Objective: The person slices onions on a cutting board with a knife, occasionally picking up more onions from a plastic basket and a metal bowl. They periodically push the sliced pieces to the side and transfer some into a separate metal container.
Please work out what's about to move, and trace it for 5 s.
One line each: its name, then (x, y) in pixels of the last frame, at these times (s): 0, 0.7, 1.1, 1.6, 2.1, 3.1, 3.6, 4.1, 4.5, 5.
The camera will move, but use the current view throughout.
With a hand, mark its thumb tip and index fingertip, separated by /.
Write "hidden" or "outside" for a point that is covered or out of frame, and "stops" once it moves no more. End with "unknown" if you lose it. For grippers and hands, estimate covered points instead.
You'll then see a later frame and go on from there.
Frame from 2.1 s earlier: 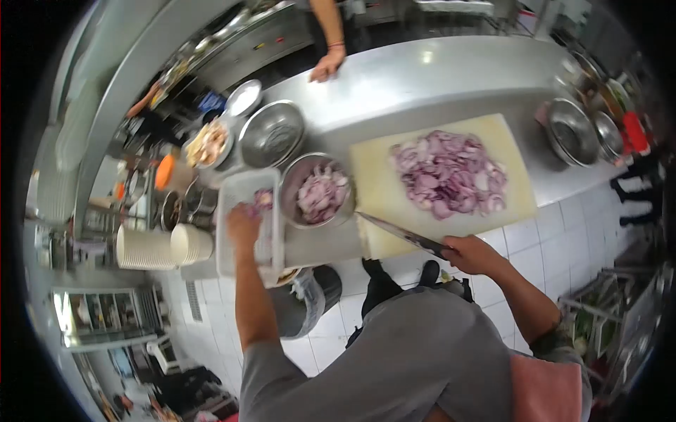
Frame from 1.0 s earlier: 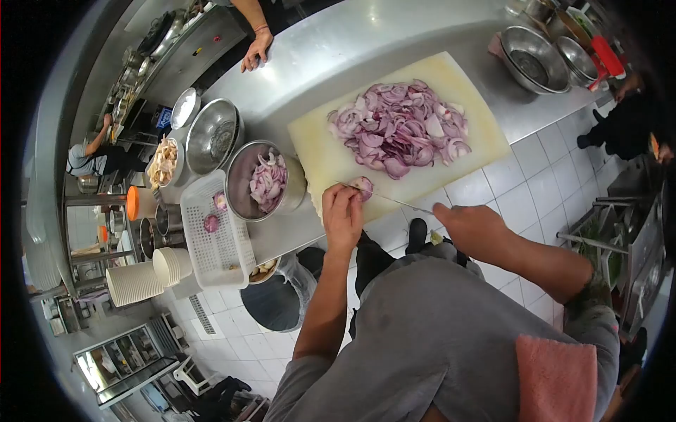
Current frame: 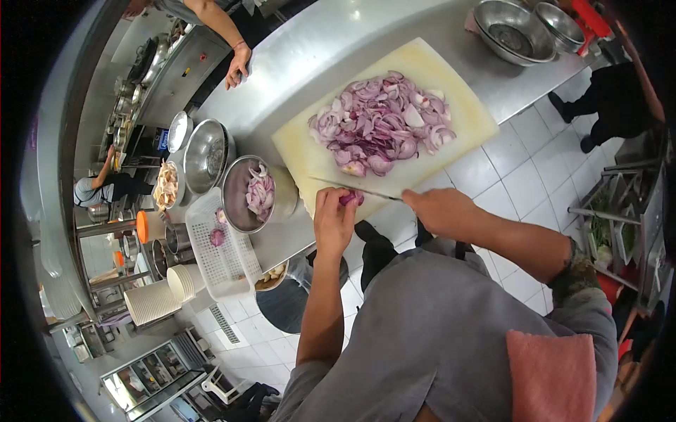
kitchen knife: (364, 191) (361, 191) (366, 196) (367, 197) (360, 179) (355, 192) (360, 195) (356, 196) (356, 197) (351, 158)
left hand: (354, 201)/(347, 194) (349, 198)/(344, 192) (346, 200)/(343, 196) (346, 200)/(344, 196) (339, 201)/(333, 195) stops
right hand: (427, 214)/(418, 204) (425, 210)/(413, 198) (425, 215)/(415, 205) (430, 215)/(418, 206) (411, 195)/(406, 187) (418, 209)/(406, 197) (421, 211)/(410, 202) (412, 211)/(403, 200) (420, 214)/(410, 203) (402, 174)/(397, 165)

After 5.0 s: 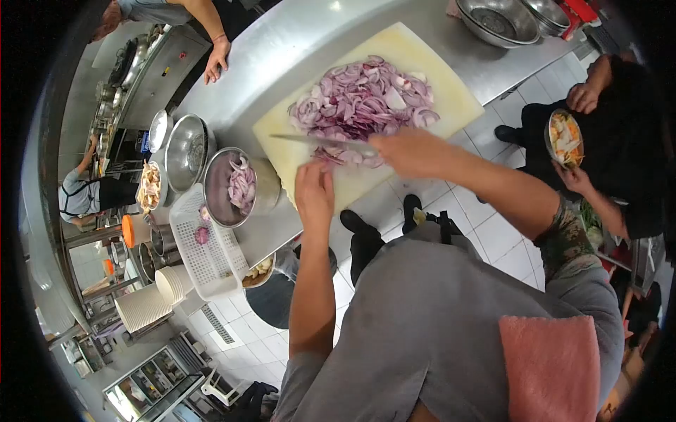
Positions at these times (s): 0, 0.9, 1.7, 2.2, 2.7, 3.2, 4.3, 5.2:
kitchen knife: (333, 143) (355, 184) (346, 176) (337, 172) (347, 178) (344, 177) (350, 181) (335, 181)
red onion half: (331, 151) (322, 147) (329, 181) (332, 180) (331, 180) (331, 182) stops
left hand: (326, 173)/(322, 167) (324, 157)/(321, 137) (325, 189)/(320, 180) (326, 185)/(321, 179) (326, 185)/(322, 179) (325, 184)/(321, 181) (329, 186)/(323, 180) (323, 186)/(320, 183)
right hand: (386, 157)/(380, 148) (378, 193)/(375, 185) (410, 188)/(402, 178) (400, 187)/(391, 176) (402, 192)/(396, 184) (403, 193)/(399, 185) (405, 199)/(400, 190) (391, 194)/(386, 187)

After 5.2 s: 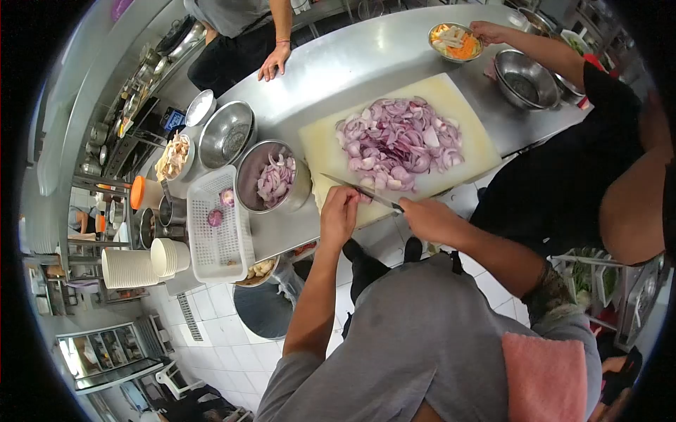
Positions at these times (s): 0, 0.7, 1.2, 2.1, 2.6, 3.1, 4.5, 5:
kitchen knife: (368, 194) (377, 200) (374, 199) (380, 161) (462, 144) (395, 202) (383, 202) (372, 190)
peeled red onion: hidden hidden hidden hidden hidden (220, 212) (351, 191) (356, 191)
left hand: (356, 196)/(354, 192) (354, 197)/(352, 194) (353, 199)/(351, 196) (367, 174)/(368, 167) (416, 158)/(408, 135) (226, 213)/(214, 206) (345, 195)/(344, 190) (352, 193)/(351, 186)
right hand: (414, 216)/(410, 210) (427, 227)/(423, 218) (423, 227)/(420, 219) (422, 179)/(421, 169) (490, 150)/(486, 136) (444, 206)/(445, 201) (438, 224)/(438, 218) (412, 208)/(408, 201)

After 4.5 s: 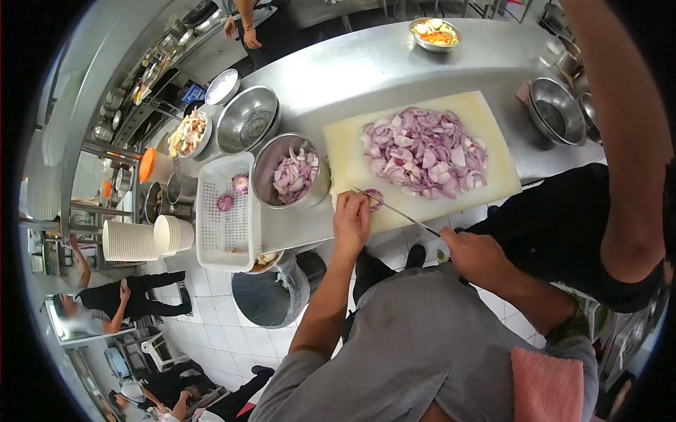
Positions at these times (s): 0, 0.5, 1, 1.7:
kitchen knife: (404, 216) (393, 201) (401, 214) (392, 207)
peeled red onion: (372, 199) (377, 200) (379, 210) (379, 211)
left hand: (365, 203)/(365, 197) (372, 201)/(373, 194) (377, 209)/(376, 203) (377, 208)/(376, 204)
right hand: (454, 247)/(455, 241) (429, 225)/(426, 217) (442, 247)/(441, 238) (440, 236)/(435, 227)

